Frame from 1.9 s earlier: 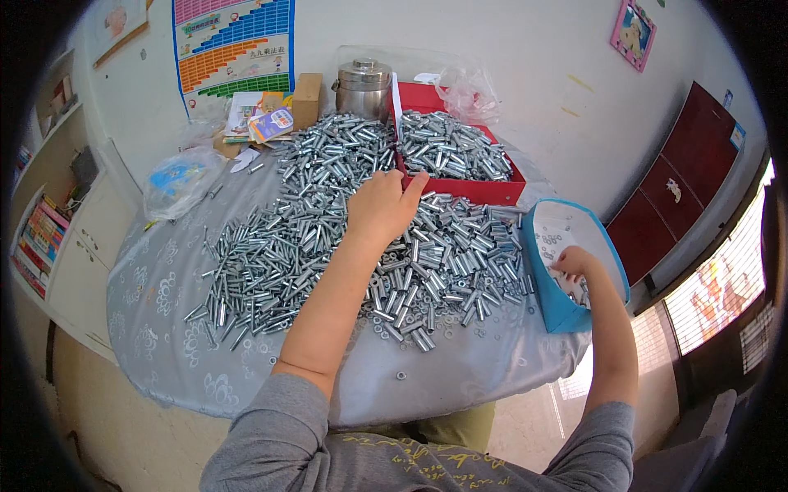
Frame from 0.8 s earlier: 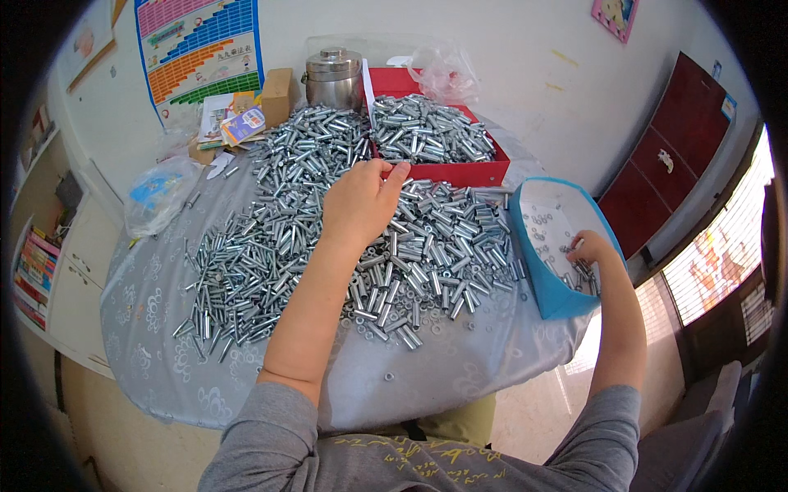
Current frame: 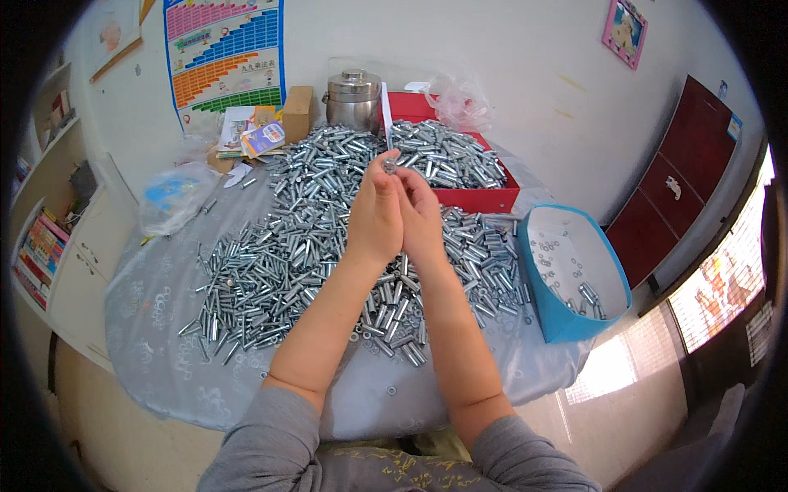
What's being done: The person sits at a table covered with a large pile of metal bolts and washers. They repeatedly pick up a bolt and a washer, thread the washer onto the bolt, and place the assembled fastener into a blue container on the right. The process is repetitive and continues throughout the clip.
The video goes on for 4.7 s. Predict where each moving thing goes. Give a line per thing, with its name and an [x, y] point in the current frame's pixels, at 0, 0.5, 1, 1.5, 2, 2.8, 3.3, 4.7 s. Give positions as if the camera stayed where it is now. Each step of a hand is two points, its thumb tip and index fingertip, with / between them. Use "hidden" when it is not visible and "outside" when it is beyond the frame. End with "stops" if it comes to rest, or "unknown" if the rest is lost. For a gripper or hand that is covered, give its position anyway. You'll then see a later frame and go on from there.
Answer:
silver sleeve anchor bolt: [390, 165] [380, 173] [403, 188] hidden hidden hidden hidden hidden
left hand: [375, 175]/[391, 152] [338, 171]/[393, 178] [401, 196]/[381, 147] [423, 202]/[398, 156] [415, 193]/[396, 155] [404, 178]/[389, 168] [406, 177]/[388, 170] [406, 176]/[387, 176]
right hand: [390, 180]/[383, 175] [392, 183]/[388, 187] [413, 179]/[410, 181] [421, 190]/[424, 201] [413, 191]/[409, 190] [415, 195]/[403, 190] [414, 196]/[403, 198] [440, 190]/[442, 197]

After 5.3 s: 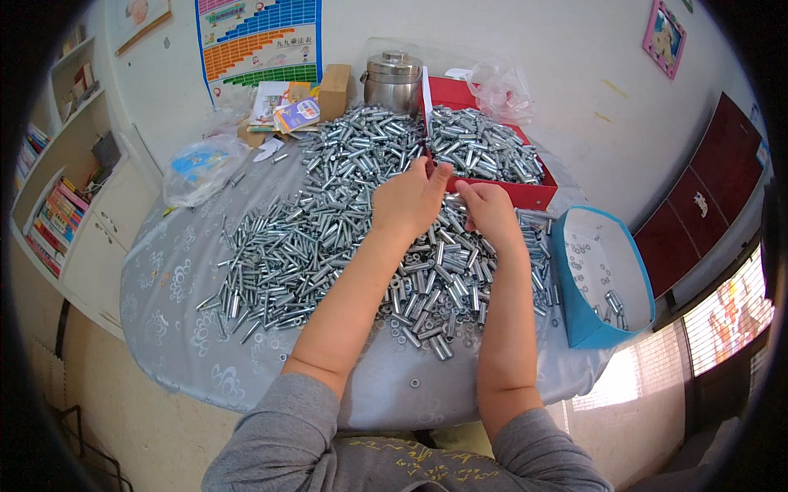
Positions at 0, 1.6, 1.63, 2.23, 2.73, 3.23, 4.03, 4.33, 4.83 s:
silver sleeve anchor bolt: hidden [614, 281] [614, 271] [604, 237] [603, 263] [544, 173] [424, 171] [423, 189] [410, 189]
silver sleeve anchor bolt: hidden [612, 295] [612, 295] hidden hidden [615, 278] stops
left hand: [448, 163]/[422, 164] [456, 162]/[441, 186] [457, 163]/[442, 186] [464, 172]/[456, 186] [470, 177]/[460, 197] [464, 151]/[464, 146] [443, 169]/[424, 157] [450, 182]/[424, 162] [408, 167]/[400, 153]
right hand: [457, 187]/[461, 205] [610, 286]/[616, 290] [610, 279]/[613, 284] [608, 232]/[600, 237] [601, 259]/[605, 266] [548, 172]/[543, 174] [434, 172]/[423, 187] [425, 183]/[414, 197] [421, 183]/[407, 192]

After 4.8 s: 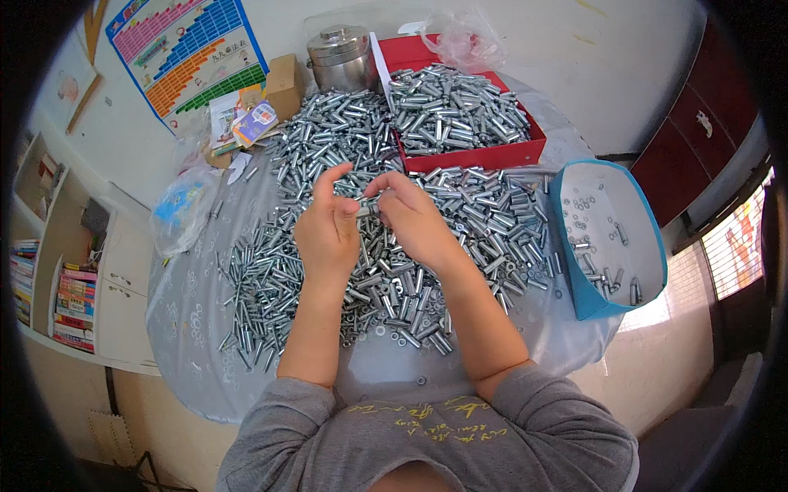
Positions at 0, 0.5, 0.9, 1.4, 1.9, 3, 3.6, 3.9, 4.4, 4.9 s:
silver sleeve anchor bolt: hidden hidden hidden hidden hidden hidden hidden [584, 245] [477, 196] [342, 188]
left hand: [353, 195]/[347, 169] [359, 190]/[360, 173] [355, 188]/[354, 170] [367, 187]/[364, 174] [371, 185]/[366, 174] [365, 182]/[362, 170] [352, 185]/[314, 181] [364, 182]/[345, 183] [363, 192]/[366, 164] [329, 219]/[356, 166]
right hand: [380, 192]/[370, 202] [381, 203]/[372, 196] [382, 196]/[368, 200] [386, 201]/[371, 200] [386, 206]/[371, 204] [387, 192]/[385, 202] [516, 208]/[521, 190] [587, 251]/[587, 241] [479, 185]/[474, 180] [356, 194]/[354, 190]

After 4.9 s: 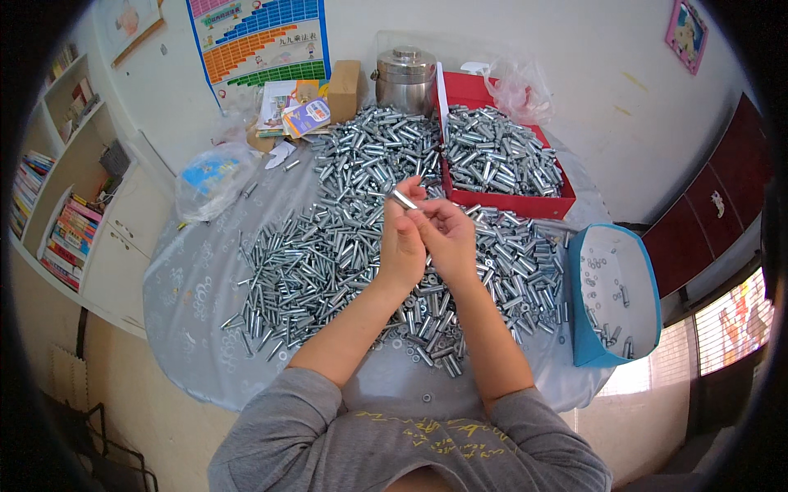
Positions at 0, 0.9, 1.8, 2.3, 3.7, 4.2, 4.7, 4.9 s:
silver sleeve anchor bolt: [403, 200] [439, 225] [442, 222] [441, 225] hidden hidden hidden hidden
silver sleeve anchor bolt: hidden hidden hidden hidden hidden [593, 301] [559, 251] [495, 204]
left hand: [396, 225]/[416, 184] [453, 246]/[424, 228] [463, 253]/[423, 228] [466, 254]/[425, 229] [432, 220]/[391, 199] [439, 219]/[417, 211] [452, 228]/[447, 209] [455, 257]/[445, 186]
right hand: [413, 209]/[410, 205] [448, 220]/[443, 215] [460, 212]/[454, 212] [454, 221]/[448, 217] [512, 239]/[519, 209] [588, 312]/[596, 310] [576, 236]/[568, 231] [515, 198]/[503, 189]

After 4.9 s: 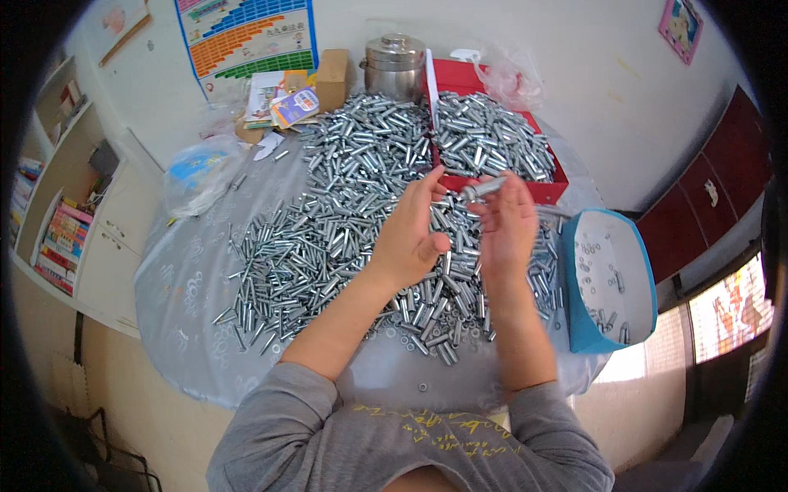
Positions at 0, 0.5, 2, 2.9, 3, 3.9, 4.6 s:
silver sleeve anchor bolt: [485, 188] [383, 187] [423, 218] [420, 218] [424, 220] [420, 205] [425, 206]
left hand: [446, 243]/[433, 171] [366, 217]/[392, 177] [438, 257]/[403, 218] [439, 239]/[408, 219] [441, 238]/[410, 218] [435, 217]/[403, 218] [436, 212]/[404, 220]
right hand: [506, 182]/[493, 174] [394, 207]/[390, 200] [438, 215]/[433, 203] [436, 208]/[434, 206] [434, 211]/[433, 204] [432, 204]/[427, 205] [434, 195]/[423, 198]

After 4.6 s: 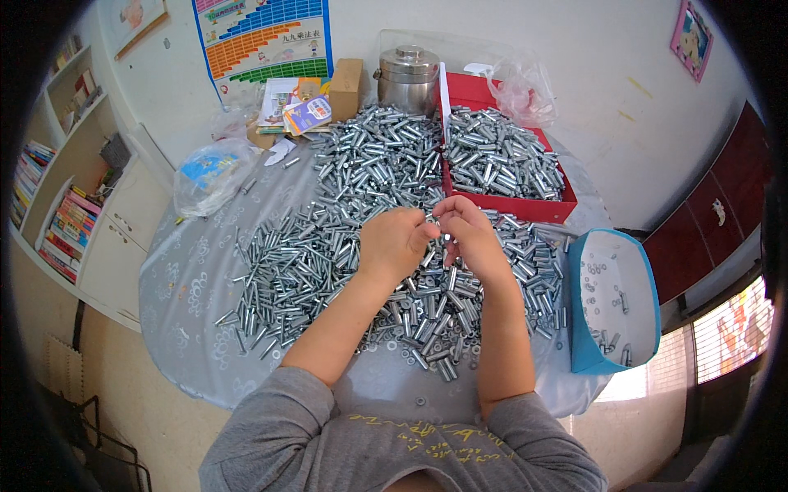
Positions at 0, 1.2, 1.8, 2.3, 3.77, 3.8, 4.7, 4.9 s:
silver sleeve anchor bolt: hidden hidden hidden hidden [604, 338] [604, 340] [414, 199] [394, 202]
left hand: [444, 228]/[412, 234] [440, 224]/[408, 232] [443, 224]/[408, 234] [442, 223]/[407, 236] [404, 195]/[404, 210] [405, 194]/[405, 210] [413, 250]/[412, 162] [374, 239]/[402, 188]
right hand: [443, 211]/[432, 213] [430, 230]/[434, 215] [428, 234]/[431, 225] [428, 234]/[429, 225] [609, 342]/[618, 340] [608, 342]/[617, 340] [431, 202]/[433, 199] [395, 221]/[395, 225]

